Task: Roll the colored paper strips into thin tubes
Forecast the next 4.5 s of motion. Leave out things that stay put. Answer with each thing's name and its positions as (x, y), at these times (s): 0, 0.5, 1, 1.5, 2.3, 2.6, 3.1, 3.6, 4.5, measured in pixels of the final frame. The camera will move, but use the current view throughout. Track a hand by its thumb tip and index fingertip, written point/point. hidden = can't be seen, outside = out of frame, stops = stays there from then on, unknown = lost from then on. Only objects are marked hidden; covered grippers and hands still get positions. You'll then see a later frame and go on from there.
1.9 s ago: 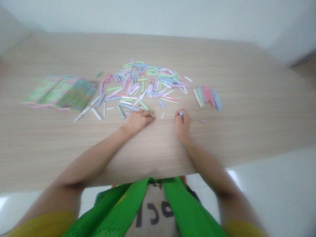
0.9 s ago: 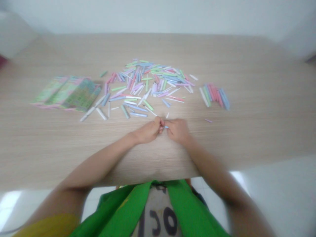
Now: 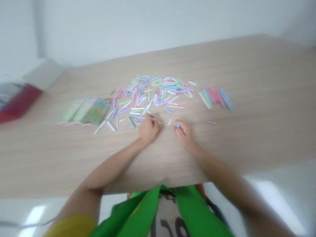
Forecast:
blue pen barrel: (177, 126) (191, 116) (187, 118) (180, 125) (172, 135) (171, 136) (171, 134) (170, 135) (172, 136)
small pink piece: hidden hidden (180, 106) (176, 125) (166, 134) (166, 136) (165, 133) (165, 134) (168, 139)
left hand: (156, 120)/(154, 118) (168, 107)/(170, 107) (173, 107)/(177, 109) (180, 126)/(176, 125) (168, 134)/(168, 134) (168, 135)/(168, 137) (167, 133)/(166, 136) (167, 133)/(166, 135) (173, 139)/(170, 138)
right hand: (174, 128)/(175, 133) (189, 118)/(187, 121) (185, 119)/(184, 122) (179, 125)/(177, 128) (171, 131)/(172, 136) (171, 134)/(172, 137) (171, 133)/(172, 137) (169, 133)/(171, 136) (168, 136)/(170, 138)

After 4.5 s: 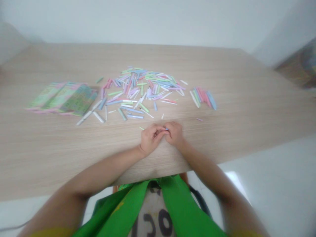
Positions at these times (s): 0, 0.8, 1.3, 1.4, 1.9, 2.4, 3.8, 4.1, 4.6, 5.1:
blue pen barrel: (167, 130) (194, 122) (199, 125) (197, 125) (187, 123) (180, 126) (177, 125) (187, 123) (193, 115) (192, 117)
small pink piece: (163, 132) (152, 119) (152, 119) (152, 117) hidden hidden hidden hidden hidden hidden
left hand: (168, 132)/(165, 131) (154, 121)/(149, 116) (154, 117)/(150, 115) (155, 118)/(151, 116) (161, 123)/(159, 120) (170, 138)/(169, 129) (169, 131)/(169, 130) (164, 128)/(165, 129) (149, 129)/(156, 124) (151, 129)/(153, 128)
right hand: (163, 129)/(164, 132) (209, 114)/(194, 123) (215, 112)/(205, 125) (215, 115)/(205, 128) (201, 114)/(191, 127) (195, 105)/(195, 119) (185, 122)/(172, 127) (198, 115)/(185, 124) (203, 102)/(191, 117) (196, 107)/(189, 120)

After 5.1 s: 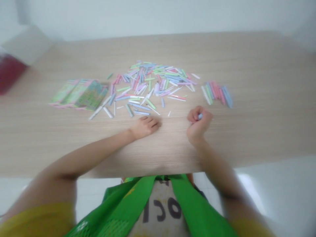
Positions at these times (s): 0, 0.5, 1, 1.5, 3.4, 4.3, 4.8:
blue pen barrel: (200, 117) (192, 117) (189, 117) (192, 113) (146, 114) (146, 113) (155, 117)
white pen refill: hidden hidden hidden hidden hidden (161, 102) (165, 107)
left hand: (157, 126)/(159, 126) (158, 117)/(158, 116) (155, 104)/(160, 102) (146, 89)/(147, 90) (146, 117)/(152, 117) (144, 115)/(151, 117) (152, 119)/(157, 120)
right hand: (205, 106)/(197, 119) (194, 108)/(190, 120) (189, 109)/(186, 120) (195, 106)/(190, 117) (188, 107)/(187, 108) (157, 102)/(159, 105) unknown

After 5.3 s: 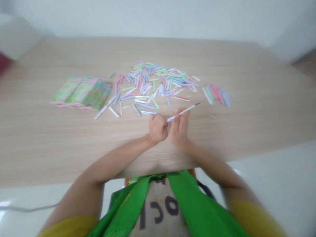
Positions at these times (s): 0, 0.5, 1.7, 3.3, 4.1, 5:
blue pen barrel: (168, 121) (173, 127) (174, 125) (157, 113) hidden (122, 96)
white pen refill: (184, 111) (189, 122) (179, 122) (169, 108) hidden (109, 81)
left hand: (168, 123)/(170, 121) (172, 132)/(175, 128) (175, 130)/(175, 127) (163, 114)/(164, 111) unknown
right hand: (174, 115)/(171, 114) (184, 119)/(183, 116) (178, 120)/(187, 124) (168, 105)/(169, 111) (170, 111)/(170, 103) unknown

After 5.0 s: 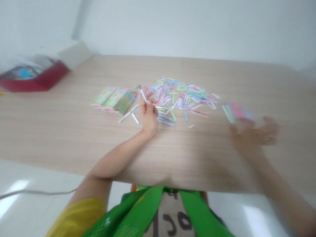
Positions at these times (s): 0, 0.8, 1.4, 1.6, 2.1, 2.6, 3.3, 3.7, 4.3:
blue pen barrel: (151, 107) (153, 114) (155, 118) (160, 121) (158, 118) hidden hidden hidden hidden
white pen refill: (143, 95) (156, 101) (152, 110) (158, 113) (156, 111) (162, 116) hidden hidden (170, 130)
left hand: (150, 96)/(153, 95) (159, 98)/(163, 112) (155, 112)/(157, 120) (160, 116)/(163, 124) (160, 113)/(161, 109) (165, 120)/(168, 120) unknown

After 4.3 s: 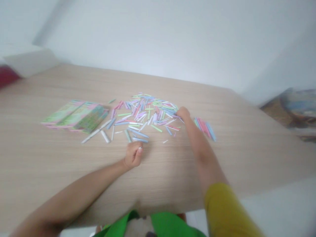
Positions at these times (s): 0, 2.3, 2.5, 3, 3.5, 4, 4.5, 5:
blue pen barrel: hidden hidden (136, 149) (147, 172) (153, 189) (152, 185) stops
white pen refill: (140, 149) (135, 137) (135, 140) (153, 148) (167, 167) (167, 161) stops
small white pen tip: hidden hidden (171, 110) (191, 145) (166, 148) (170, 153) hidden hidden
left hand: (141, 149)/(139, 155) (135, 139)/(137, 149) (132, 131)/(135, 143) (152, 149)/(160, 152) (166, 170)/(167, 179) (167, 167)/(162, 171) (167, 167)/(162, 172) (168, 169)/(162, 172)

